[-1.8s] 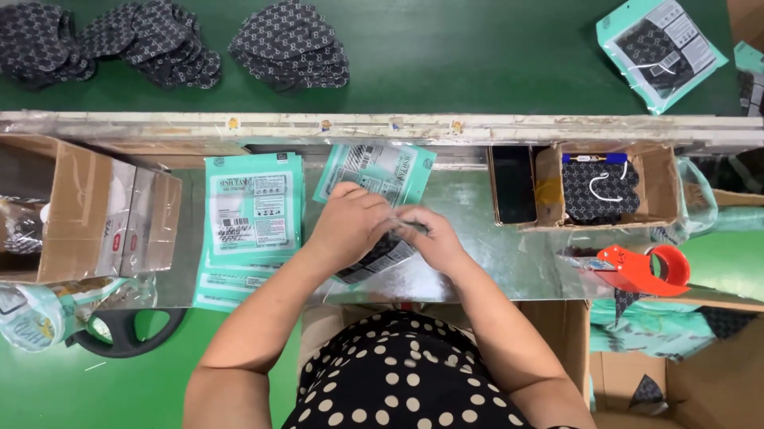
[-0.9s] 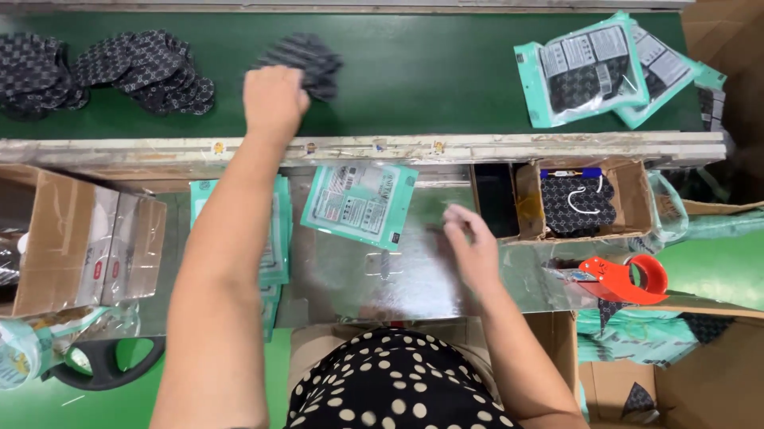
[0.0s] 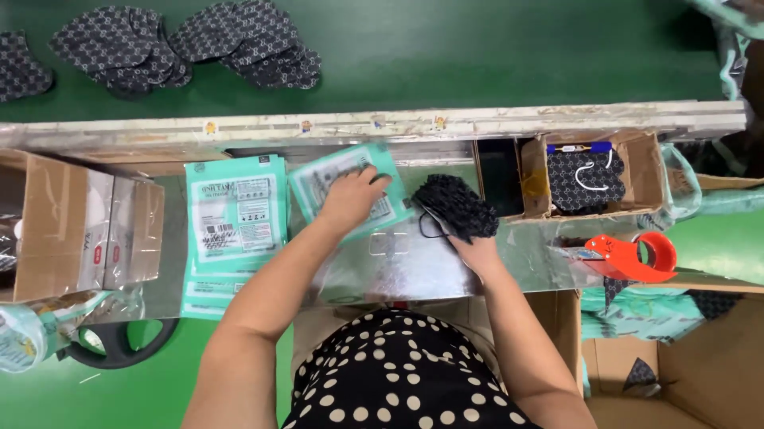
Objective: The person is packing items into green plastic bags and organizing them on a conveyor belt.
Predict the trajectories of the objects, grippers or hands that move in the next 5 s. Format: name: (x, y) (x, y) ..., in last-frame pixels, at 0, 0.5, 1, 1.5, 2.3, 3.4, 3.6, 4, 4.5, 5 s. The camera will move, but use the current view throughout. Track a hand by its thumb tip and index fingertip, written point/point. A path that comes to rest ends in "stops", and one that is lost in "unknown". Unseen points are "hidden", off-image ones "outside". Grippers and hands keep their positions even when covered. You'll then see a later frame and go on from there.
green plastic bag: (349, 191) (353, 198) (369, 222) (376, 258) (372, 254) (522, 34) stops
stack of black patterned masks: (456, 207) (442, 217) (443, 212) (392, 260) (369, 252) (518, 40) stops
green plastic bag: (236, 211) (236, 211) (236, 211) (236, 211) (236, 211) (236, 211) (236, 211) (236, 211) (237, 215) (316, 198)
stack of black patterned masks: (251, 45) (251, 45) (251, 45) (251, 45) (251, 45) (395, 225) (378, 220) (379, 255) (401, 228) (413, 201)
left hand: (375, 198)/(389, 180) (384, 207)/(388, 197) (396, 203)/(396, 178) (399, 217)/(406, 215) (386, 223)/(380, 216) (369, 245)/(380, 213) (374, 248)/(362, 184) (356, 235)/(363, 212) (254, 178)/(240, 173) (350, 233)/(355, 222)
right hand: (446, 223)/(448, 208) (436, 232)/(439, 219) (417, 234)/(417, 226) (390, 263)/(388, 244) (405, 231)/(411, 229) (402, 230)/(409, 194) (386, 253)/(404, 199) (395, 242)/(386, 219) (404, 236)/(401, 221) (400, 219)/(399, 211)

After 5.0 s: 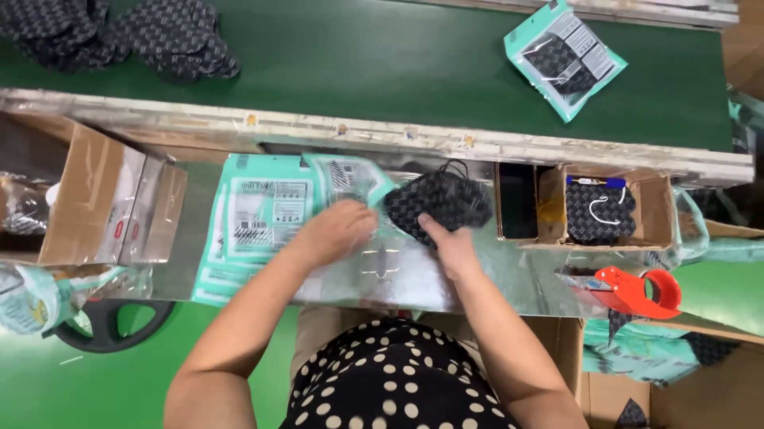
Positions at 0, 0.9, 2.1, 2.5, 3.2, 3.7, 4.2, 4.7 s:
green plastic bag: (349, 191) (375, 267) (540, 133) (638, 89) stops
stack of black patterned masks: (438, 206) (390, 269) (554, 133) (634, 92) stops
green plastic bag: (265, 210) (265, 210) (265, 210) (265, 210) (265, 210) (265, 210) (276, 203) (309, 203)
stack of black patterned masks: (179, 40) (179, 40) (179, 40) (307, 42) (411, 227) (422, 229) (415, 233) (428, 227)
left hand: (368, 231)/(374, 220) (397, 221)/(397, 220) (352, 127)/(337, 92) (318, 79)/(314, 59) (396, 248)/(390, 180) (346, 213)/(345, 189) (287, 171)/(269, 160) (340, 198)/(333, 187)
right hand: (416, 223)/(416, 215) (392, 262)/(388, 250) (497, 198)/(492, 192) (425, 235)/(429, 218) (408, 243)/(438, 190) (419, 247)/(415, 218) (427, 244)/(424, 228) (416, 242)/(419, 229)

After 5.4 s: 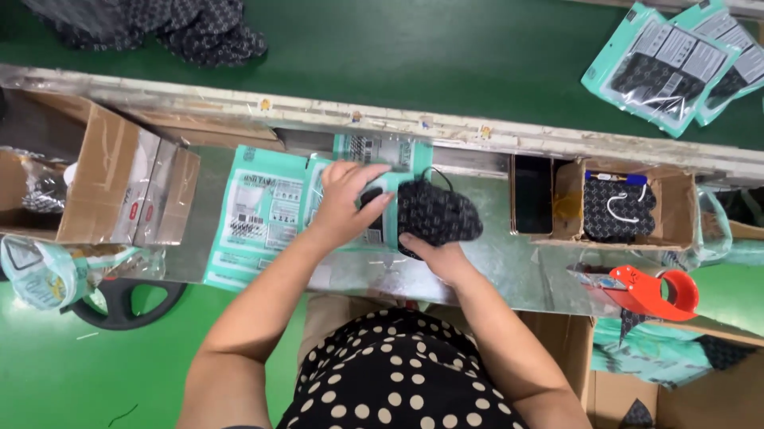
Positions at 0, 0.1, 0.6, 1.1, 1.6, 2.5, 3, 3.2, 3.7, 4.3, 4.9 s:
green plastic bag: (353, 209) (354, 207) (354, 232) (385, 240) (385, 249) (627, 64) stops
stack of black patterned masks: (430, 213) (426, 214) (398, 214) (383, 244) (379, 256) (657, 63) stops
green plastic bag: (382, 155) (382, 155) (382, 155) (382, 155) (382, 155) (382, 155) (382, 155) (382, 155) (378, 177) (336, 219) (331, 224)
stack of black patterned masks: (212, 32) (212, 32) (212, 32) (212, 32) (212, 32) (359, 58) (436, 217) (430, 215) (449, 223) (452, 225) (458, 235)
left hand: (387, 197)/(385, 170) (385, 193)/(383, 170) (385, 194)/(383, 193) (397, 217)/(391, 210) (393, 220)/(392, 212) (356, 104)/(372, 78) (414, 242)/(421, 173) (402, 227)/(414, 175) (384, 215)/(403, 186) (391, 207)/(388, 191) (397, 203)/(392, 190)
right hand: (404, 236)/(405, 217) (403, 239)/(405, 218) (407, 239)/(400, 225) (413, 236)/(418, 217) (412, 233)/(411, 222) (401, 219)/(432, 175) (424, 247)/(469, 186) (429, 243)/(439, 208) (439, 241)/(441, 221) (445, 237)/(447, 224) (448, 248)/(447, 229)

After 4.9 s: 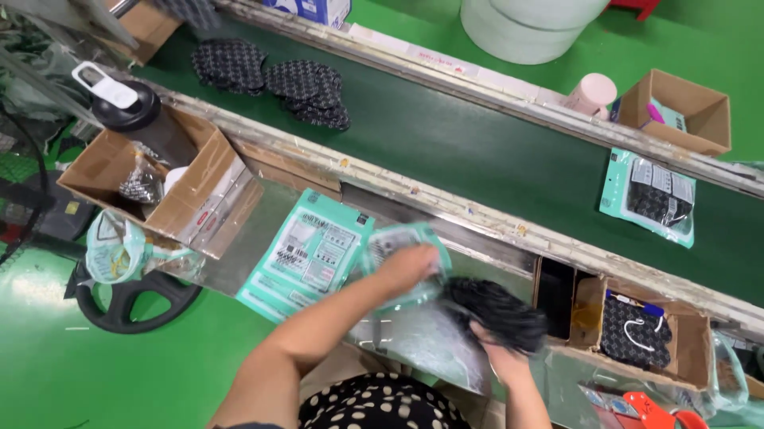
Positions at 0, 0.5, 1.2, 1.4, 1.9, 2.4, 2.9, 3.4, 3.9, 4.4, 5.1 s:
green plastic bag: (403, 265) (480, 259) (470, 279) (457, 295) (470, 294) (464, 309) (597, 239) (666, 215) stops
stack of black patterned masks: (495, 312) (498, 287) (475, 304) (463, 298) (452, 302) (448, 315) (611, 250) (669, 226) stops
green plastic bag: (313, 250) (313, 250) (313, 250) (313, 250) (313, 250) (313, 250) (313, 250) (313, 250) (313, 250) (313, 250) (364, 246)
stack of black patterned masks: (309, 93) (309, 93) (309, 93) (309, 93) (309, 93) (309, 93) (309, 93) (395, 116) (437, 290) (445, 327) (460, 299)
left hand: (439, 276)/(436, 264) (439, 306)/(454, 294) (451, 282)/(449, 283) (447, 276)/(446, 277) (450, 280)/(444, 269) (444, 296)/(440, 291) (390, 194)/(386, 174) (404, 147)/(404, 127) (421, 300)/(430, 247) (405, 304)/(425, 285) (393, 263)/(393, 253)
right hand: (479, 330)/(481, 311) (457, 311)/(458, 301) (442, 335)/(449, 308) (454, 329)/(448, 318) (460, 318)/(470, 302) (450, 314)/(457, 310) (537, 291)/(533, 286) (458, 292)/(465, 278) (446, 299)/(462, 267) (452, 317)/(454, 289) (449, 322)/(450, 303)

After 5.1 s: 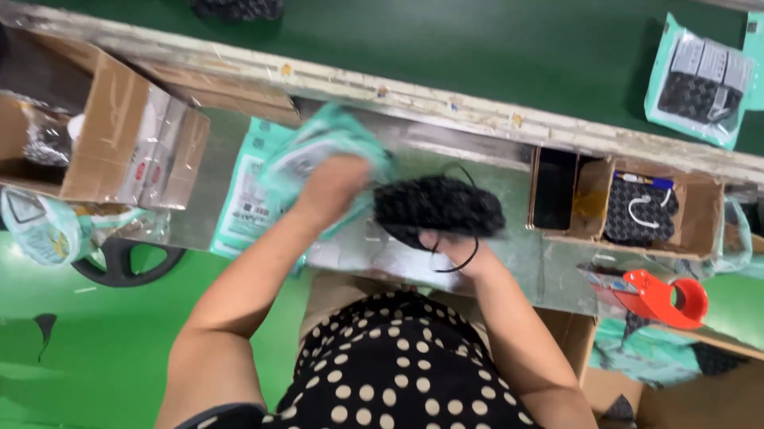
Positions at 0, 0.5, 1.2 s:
green plastic bag: (320, 173) (361, 228) (384, 233)
stack of black patterned masks: (439, 210) (439, 208) (388, 235)
green plastic bag: (349, 133) (373, 158) (373, 158)
left hand: (360, 184)/(357, 173) (401, 198)/(398, 183) (395, 180)/(393, 181)
right hand: (430, 234)/(429, 214) (411, 233)/(412, 217) (421, 238)/(417, 228)

